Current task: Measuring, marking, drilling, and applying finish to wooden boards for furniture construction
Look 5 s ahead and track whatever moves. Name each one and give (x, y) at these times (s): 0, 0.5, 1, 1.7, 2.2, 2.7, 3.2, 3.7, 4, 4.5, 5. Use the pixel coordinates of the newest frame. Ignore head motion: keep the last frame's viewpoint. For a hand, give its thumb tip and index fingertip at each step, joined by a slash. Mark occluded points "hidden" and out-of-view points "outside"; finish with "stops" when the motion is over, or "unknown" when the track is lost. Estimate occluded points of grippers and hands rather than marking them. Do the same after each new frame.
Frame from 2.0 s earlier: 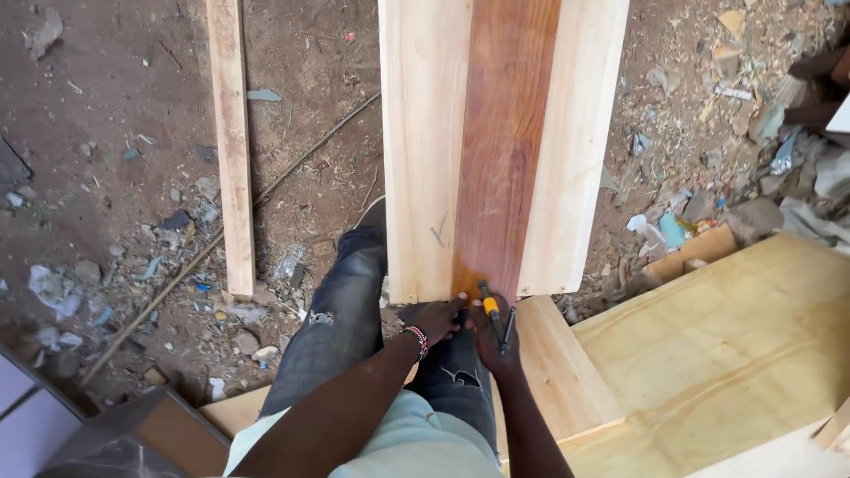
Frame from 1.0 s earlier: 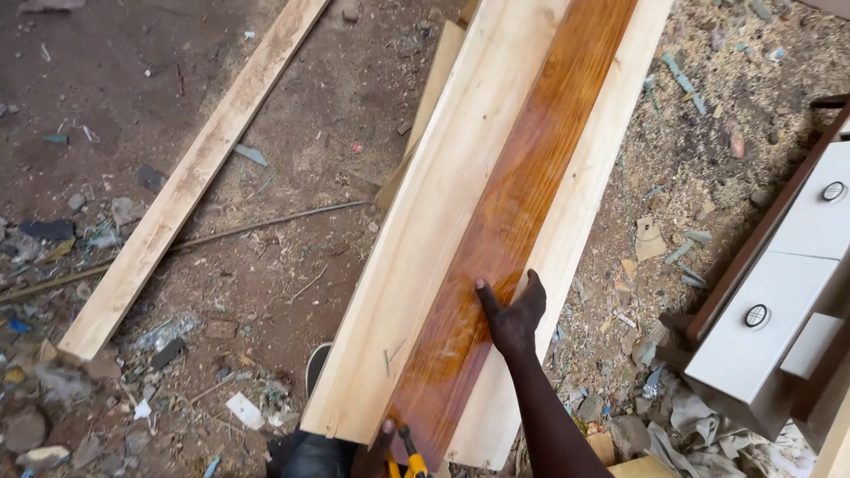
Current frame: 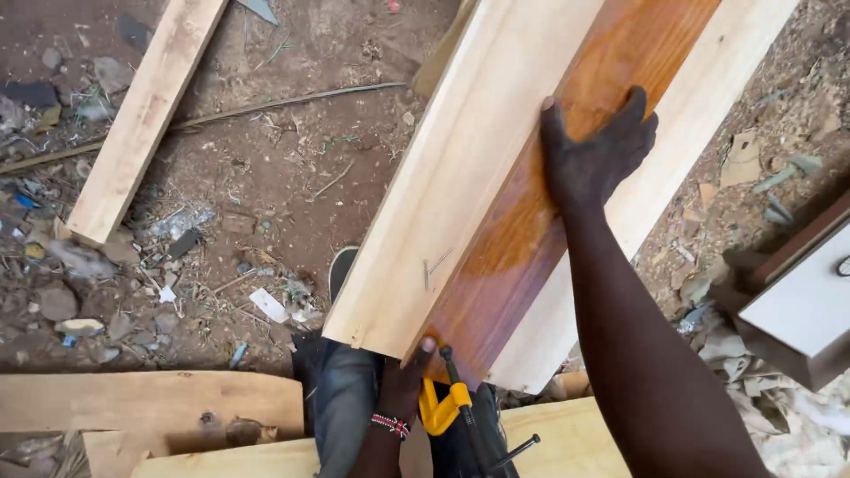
varnished reddish-brown plank: (584, 139) (563, 177) (537, 196) (510, 204) (498, 203) (486, 213) (466, 215) (432, 220) (427, 221) (404, 228) (341, 227)
yellow C-clamp: (449, 405) (457, 394) (465, 399) (469, 401) (480, 395) (489, 396) (486, 396) (478, 397) (481, 396) (484, 397) (483, 403)
left hand: (433, 337)/(417, 310) (444, 337)/(436, 318) (440, 334)/(423, 305) (431, 332)/(428, 306) (444, 343)/(447, 327) (442, 345)/(455, 324) (442, 339)/(447, 320) (443, 337)/(439, 321) (441, 339)/(442, 320) (437, 342)/(442, 323) (440, 347)/(443, 328)
right hand: (554, 100)/(642, 86) (552, 109)/(632, 89) (548, 104)/(620, 86) (546, 97)/(608, 83) (545, 94)/(604, 79) (545, 93)/(602, 79) (550, 84)/(605, 79) (544, 86)/(598, 79) (546, 86)/(596, 79) (547, 90)/(601, 78) (561, 450)/(564, 413)

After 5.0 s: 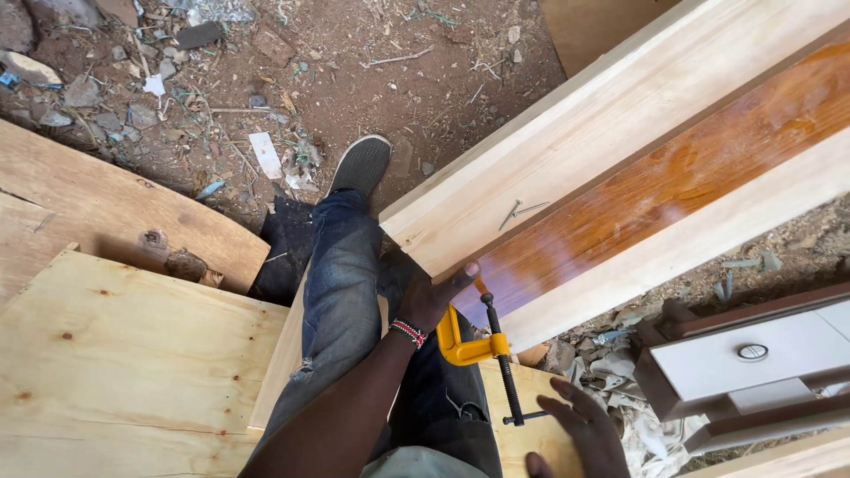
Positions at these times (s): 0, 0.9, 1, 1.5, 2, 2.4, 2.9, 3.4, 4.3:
yellow C-clamp: (473, 349) (479, 352) (479, 351) (475, 342) (480, 351) (480, 345) (480, 341) (479, 339) (485, 334)
left hand: (441, 283)/(470, 270) (462, 286)/(465, 261) (469, 286)/(463, 248) (451, 285)/(465, 274) (467, 272)/(464, 267) (469, 267)/(449, 286) (449, 285)/(470, 265) (456, 287)/(471, 261) (385, 274)/(391, 261)
right hand: (540, 413)/(548, 384) (525, 446)/(558, 395) (508, 446)/(551, 398) (535, 392)/(477, 365) (523, 412)/(561, 367) (493, 422)/(538, 359) (487, 452)/(474, 398) (477, 419)/(461, 376) (512, 424)/(566, 358)

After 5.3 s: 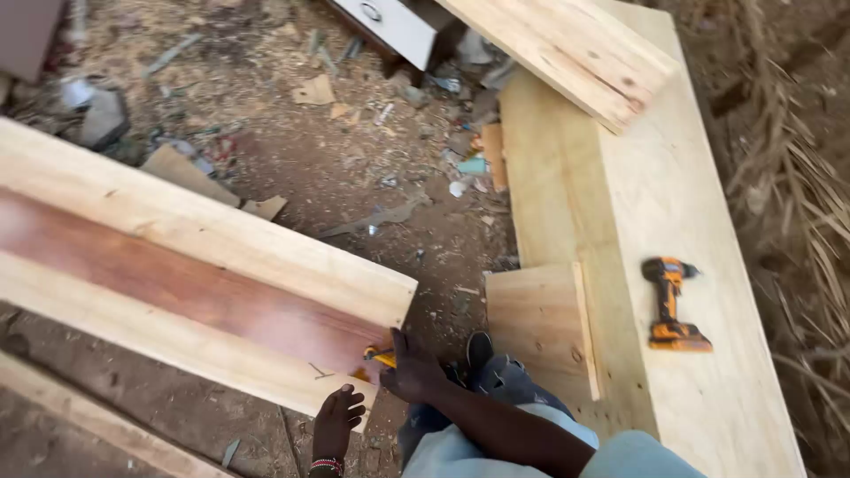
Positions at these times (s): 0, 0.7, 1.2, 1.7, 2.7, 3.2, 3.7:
yellow C-clamp: hidden outside outside (536, 361) outside outside outside
right hand: (382, 372)/(400, 329) outside outside (529, 381)/(526, 356) (647, 302)/(661, 283) unknown

